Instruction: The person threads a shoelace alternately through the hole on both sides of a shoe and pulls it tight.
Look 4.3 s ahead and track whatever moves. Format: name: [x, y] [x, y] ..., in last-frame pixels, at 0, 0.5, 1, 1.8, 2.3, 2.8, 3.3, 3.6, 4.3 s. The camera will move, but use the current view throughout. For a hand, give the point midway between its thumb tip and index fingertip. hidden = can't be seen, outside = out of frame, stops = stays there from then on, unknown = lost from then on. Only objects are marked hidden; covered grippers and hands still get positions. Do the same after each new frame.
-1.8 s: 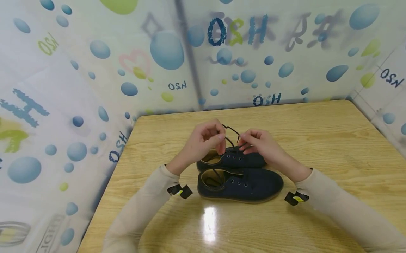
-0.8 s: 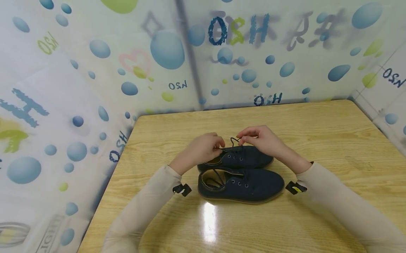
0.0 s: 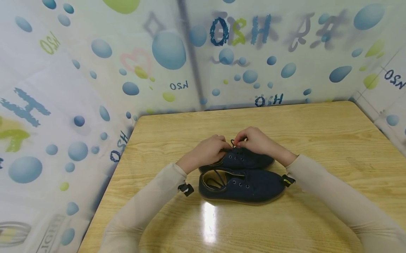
black shoelace: [233, 142] [233, 144] [238, 142] [232, 143] [220, 149] [213, 140] [195, 143] stops
left hand: [226, 152] [225, 149] [231, 153] [221, 138] [199, 158] [201, 143] [174, 122] unknown
right hand: [233, 145] [230, 145] [230, 146] [244, 139] [242, 151] [241, 151] [240, 151] [239, 150] [235, 152]

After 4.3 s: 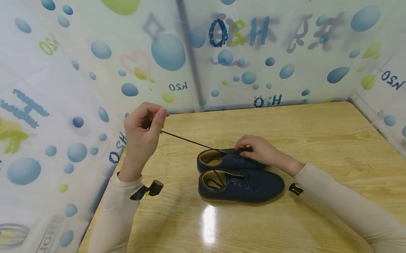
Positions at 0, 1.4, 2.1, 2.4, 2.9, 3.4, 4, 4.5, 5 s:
black shoelace: [192, 142] [216, 139] [221, 141] [218, 145] [221, 145] [224, 148] [222, 147] [220, 147] [227, 150]
left hand: [162, 113] [213, 125] [214, 144] [213, 154] [216, 156] [216, 155] [218, 150] [212, 160] [220, 160]
right hand: [234, 153] [227, 158] stops

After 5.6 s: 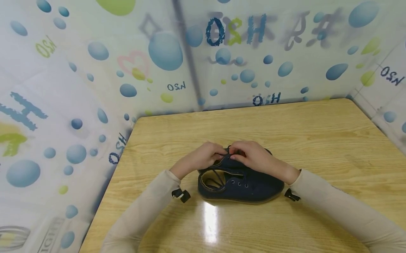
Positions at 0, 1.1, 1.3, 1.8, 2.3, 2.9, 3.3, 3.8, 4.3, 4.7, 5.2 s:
black shoelace: [227, 149] [224, 142] [235, 148] [209, 131] [218, 139] [218, 151] [219, 149] [221, 140] [215, 137] [211, 139] [210, 140]
left hand: [223, 157] [217, 151] [216, 149] [206, 152] [210, 147] [211, 160] [210, 158] [210, 153] [206, 144] [203, 133] [208, 129]
right hand: [227, 157] [229, 151] [236, 142] [220, 130] [221, 151] [218, 155] [220, 150] [222, 135] [213, 133] [209, 160] [214, 143]

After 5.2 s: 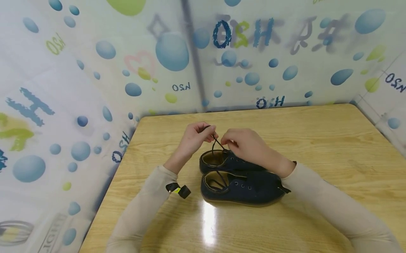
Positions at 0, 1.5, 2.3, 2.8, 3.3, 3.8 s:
black shoelace: [215, 141] [237, 134] [232, 144] [233, 148] [230, 149] [226, 138]
left hand: [213, 130] [217, 153] [226, 148] [225, 148] [226, 147] [220, 129]
right hand: [219, 144] [229, 128] [233, 149] [238, 154] [231, 155] [235, 150]

